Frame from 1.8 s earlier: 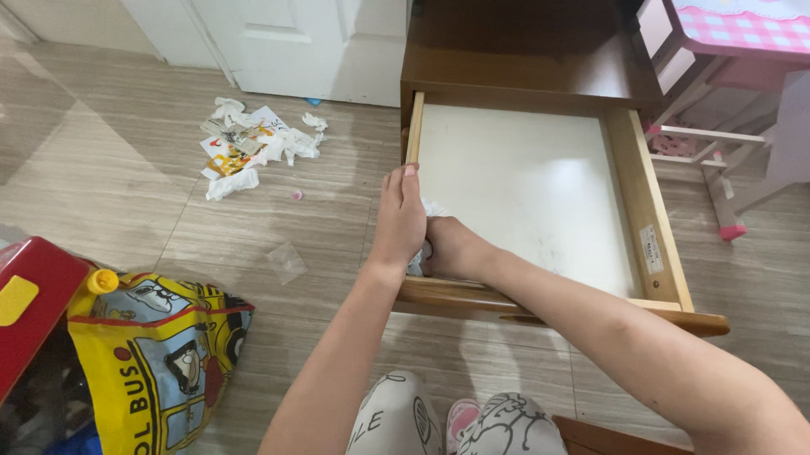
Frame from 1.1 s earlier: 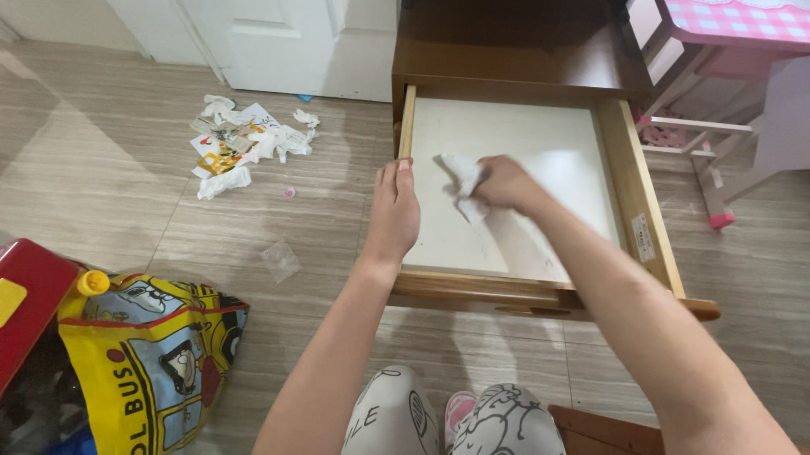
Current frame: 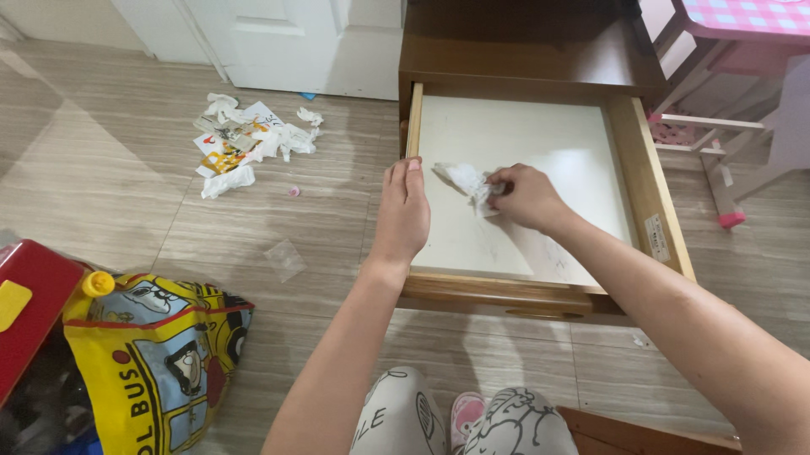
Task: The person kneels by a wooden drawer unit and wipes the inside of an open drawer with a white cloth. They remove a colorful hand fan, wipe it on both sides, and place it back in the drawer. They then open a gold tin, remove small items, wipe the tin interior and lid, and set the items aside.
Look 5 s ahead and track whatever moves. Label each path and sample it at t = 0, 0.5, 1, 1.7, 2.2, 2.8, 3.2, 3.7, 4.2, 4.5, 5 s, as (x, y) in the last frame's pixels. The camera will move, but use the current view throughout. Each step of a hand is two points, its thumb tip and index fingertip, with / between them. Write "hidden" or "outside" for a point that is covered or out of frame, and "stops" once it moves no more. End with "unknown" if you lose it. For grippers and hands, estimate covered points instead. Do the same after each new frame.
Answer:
white cloth: (468, 185) (432, 195) (427, 173) (430, 240) (546, 193) (455, 239) (427, 226) (417, 229) (409, 265) (326, 207) hidden
left hand: (412, 164)/(420, 157) (408, 164)/(418, 158) (409, 166)/(418, 159) (406, 168)/(418, 161) (411, 168)/(422, 162) (411, 163)/(418, 156) (402, 157)/(408, 153) (372, 135)/(386, 139) (179, 55)/(257, 88) outside/(153, 55) unknown
right hand: (493, 204)/(488, 184) (428, 228)/(438, 211) (423, 202)/(429, 188) (441, 247)/(440, 243) (562, 218)/(576, 198) (463, 268)/(477, 264) (414, 267)/(419, 263) (402, 273)/(409, 273) (402, 299)/(414, 296) (338, 234)/(342, 247) unknown

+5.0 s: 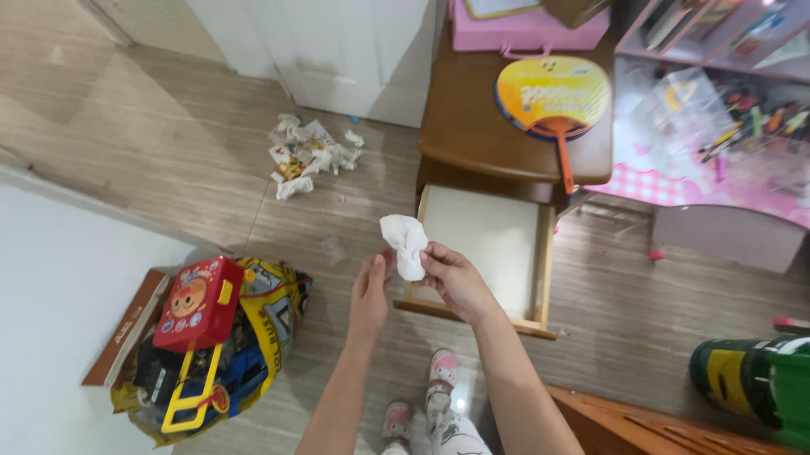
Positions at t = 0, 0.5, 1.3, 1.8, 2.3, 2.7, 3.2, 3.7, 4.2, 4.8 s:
white cloth: (405, 244) (460, 214) (522, 156) (546, 159) (556, 174) (545, 179) (549, 182) (552, 209) (717, 125) (629, 73)
yellow hand fan with orange handle: (553, 99) (553, 99) (553, 99) (553, 99) (553, 99) (552, 98) (543, 88) (516, 68) (571, 69) (594, 71)
left hand: (377, 258)/(388, 251) (440, 210)/(458, 214) (510, 139)/(519, 139) (501, 102)/(508, 95) (474, 111)/(483, 108) (484, 126)/(493, 125) (515, 146)/(517, 145) (558, 117)/(565, 136) (574, 129)/(577, 140) (565, 117)/(560, 146)
right hand: (424, 253)/(412, 252) (508, 224)/(505, 221) (551, 177)/(547, 159) (575, 162)/(563, 163) (579, 169)/(592, 190) (568, 171)/(561, 193) (569, 173)/(553, 180) (563, 190)/(547, 197) (749, 110)/(761, 91) (638, 103)/(638, 87)

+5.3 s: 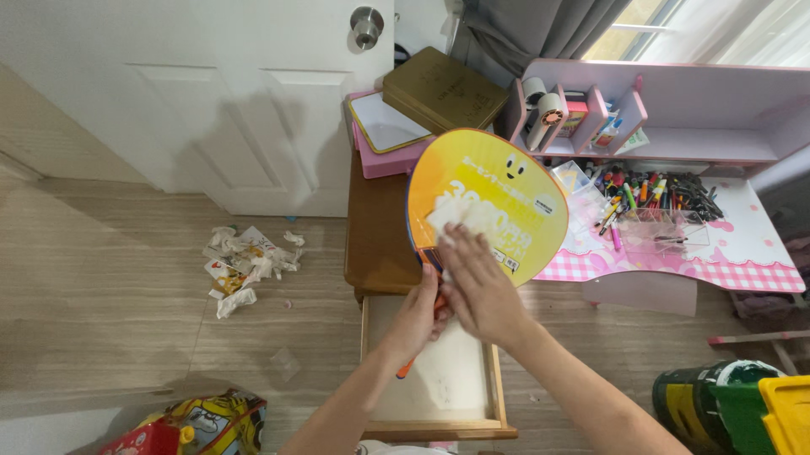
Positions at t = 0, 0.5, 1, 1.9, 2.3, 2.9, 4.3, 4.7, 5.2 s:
white cloth: (458, 221) (510, 131) (424, 232) (542, 223) (554, 229) (545, 207) (438, 210) (520, 129) (461, 222)
yellow hand fan with orange handle: (487, 209) (477, 223) (468, 191) (455, 210) (485, 216) (509, 267) (507, 201) (507, 217) (497, 189)
blue hand fan with fireworks print: hidden hidden hidden hidden (437, 210) (444, 216) (437, 158) (449, 186) (420, 167)
left hand: (426, 264)/(446, 301) (424, 291)/(430, 313) (397, 260)/(427, 271) (381, 253)/(413, 299) (395, 256)/(406, 307) (416, 295)/(410, 298) (454, 293)/(453, 291) (461, 301)/(461, 300) (449, 281)/(455, 266)
right hand: (447, 286)/(444, 239) (473, 193)/(496, 133) (421, 302)/(421, 247) (522, 210)/(542, 185) (543, 206)/(561, 191) (559, 228)/(565, 211) (434, 271)/(435, 211) (504, 179)/(531, 120) (465, 272)/(471, 219)

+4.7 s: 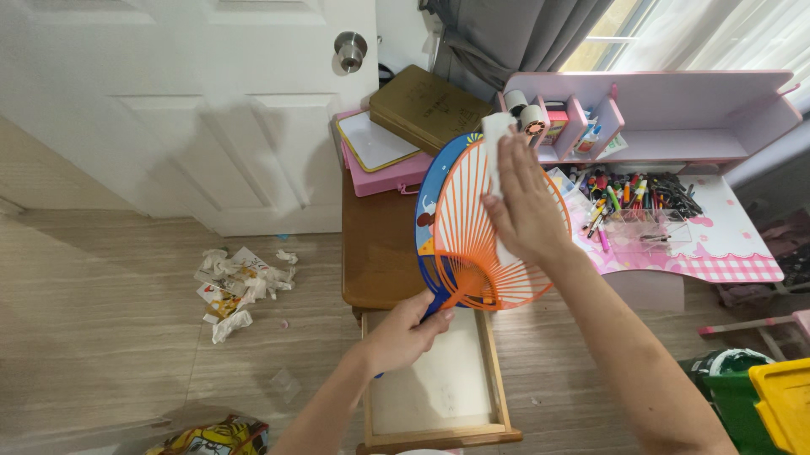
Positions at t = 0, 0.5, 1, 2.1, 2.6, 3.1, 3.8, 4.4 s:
white cloth: (497, 145) (448, 236) (523, 210) (503, 262) (508, 241) (483, 195) (455, 181) (420, 213)
yellow hand fan with orange handle: (491, 227) (480, 201) (433, 179) (346, 154) (368, 180) (386, 143) (433, 167) (435, 144)
blue hand fan with fireworks print: (434, 202) (405, 185) (347, 171) (425, 174) (442, 201) (443, 196) (498, 230) (488, 214)
left hand: (453, 313)/(453, 313) (440, 295)/(445, 279) (412, 280)/(412, 285) (410, 264)/(365, 235) (413, 272)/(412, 278) (422, 276)/(420, 272) (445, 305)/(451, 314) (434, 296)/(445, 299)
right hand: (486, 193)/(507, 136) (455, 285)/(457, 233) (532, 236)/(532, 202) (510, 274)/(501, 226) (524, 250)/(547, 210) (510, 225)/(492, 187) (445, 253)/(452, 192) (419, 290)/(415, 228)

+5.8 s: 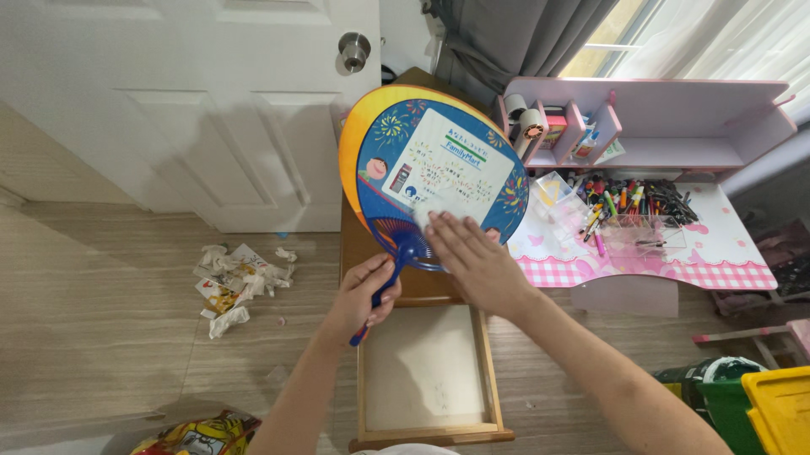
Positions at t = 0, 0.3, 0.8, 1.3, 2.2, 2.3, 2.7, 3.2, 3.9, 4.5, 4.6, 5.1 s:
white cloth: (430, 217) (488, 188) (503, 200) (575, 227) (521, 176) (511, 171) (471, 190) (413, 241) (491, 156) (420, 220) (452, 190) (552, 181)
yellow hand fan with orange handle: (359, 133) (362, 149) (367, 185) (394, 163) (433, 188) (428, 187) (404, 158) (411, 145) (436, 162) (380, 143) (381, 142) (405, 156)
blue hand fan with fireworks print: (440, 181) (430, 213) (451, 222) (514, 246) (496, 238) (498, 244) (464, 210) (475, 199) (486, 224) (448, 190) (448, 200) (473, 205)
left hand: (389, 264)/(399, 272) (365, 278)/(372, 291) (353, 255)/(367, 255) (348, 240)/(360, 235) (422, 286)/(423, 294) (422, 289)/(423, 294) (411, 283)/(415, 279) (416, 286)/(418, 252) (426, 304)/(431, 293) (386, 287)/(393, 275) (386, 292)/(392, 282) (429, 313)/(437, 294)
right hand: (446, 267)/(432, 226) (497, 241)/(481, 201) (520, 241)/(491, 216) (557, 217)/(554, 197) (508, 165)/(505, 149) (509, 159)/(502, 143) (494, 214)/(474, 176) (424, 309)/(410, 251) (462, 227)/(479, 159) (398, 296)/(403, 233) (420, 262)/(436, 199) (520, 218)/(548, 181)

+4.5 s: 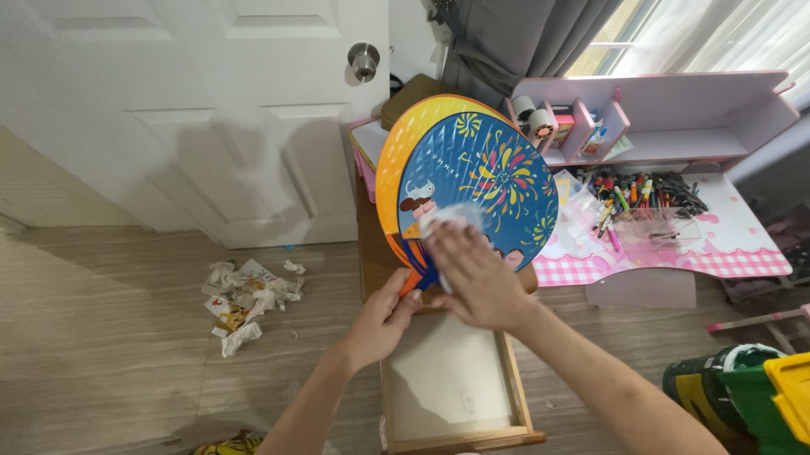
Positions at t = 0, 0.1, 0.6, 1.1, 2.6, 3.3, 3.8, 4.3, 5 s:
white cloth: (451, 224) (483, 192) (584, 178) (600, 257) (452, 450) (474, 441) (470, 396) (472, 365) (472, 384)
yellow hand fan with orange handle: (405, 149) (405, 148) (443, 166) (438, 219) (343, 395) (393, 401) (401, 357) (393, 353) (394, 361)
blue hand fan with fireworks print: (476, 192) (475, 203) (517, 214) (551, 228) (400, 376) (432, 378) (437, 346) (428, 343) (428, 353)
left hand: (419, 294)/(424, 281) (419, 299)/(423, 288) (466, 318)/(471, 298) (518, 318)/(517, 309) (352, 417)/(352, 404) (392, 423)/(393, 411) (394, 418)/(394, 409) (384, 412)/(379, 395) (392, 415)/(392, 399)
right hand: (433, 302)/(435, 238) (454, 267)/(467, 202) (554, 217)/(578, 178) (591, 287)/(605, 250) (451, 435)/(446, 430) (473, 427)/(469, 428) (473, 390)/(471, 384) (473, 366)/(473, 353) (485, 387)/(476, 370)

